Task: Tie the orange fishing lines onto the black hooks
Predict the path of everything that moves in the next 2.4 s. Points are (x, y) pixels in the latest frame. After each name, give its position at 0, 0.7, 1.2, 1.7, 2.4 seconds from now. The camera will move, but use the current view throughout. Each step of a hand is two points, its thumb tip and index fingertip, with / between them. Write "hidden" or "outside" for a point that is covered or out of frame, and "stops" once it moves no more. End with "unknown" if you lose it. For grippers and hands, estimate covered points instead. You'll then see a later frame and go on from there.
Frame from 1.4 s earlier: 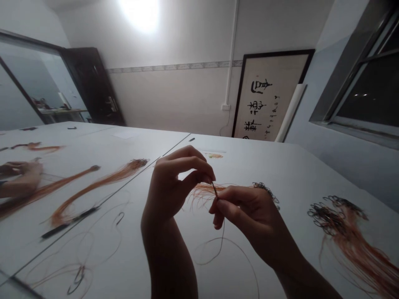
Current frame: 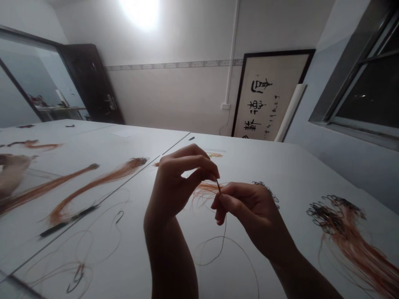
right hand: (219, 200)/(213, 210) (222, 200)/(217, 214) (221, 201)/(216, 213) (222, 200)/(218, 213) (221, 200)/(218, 216)

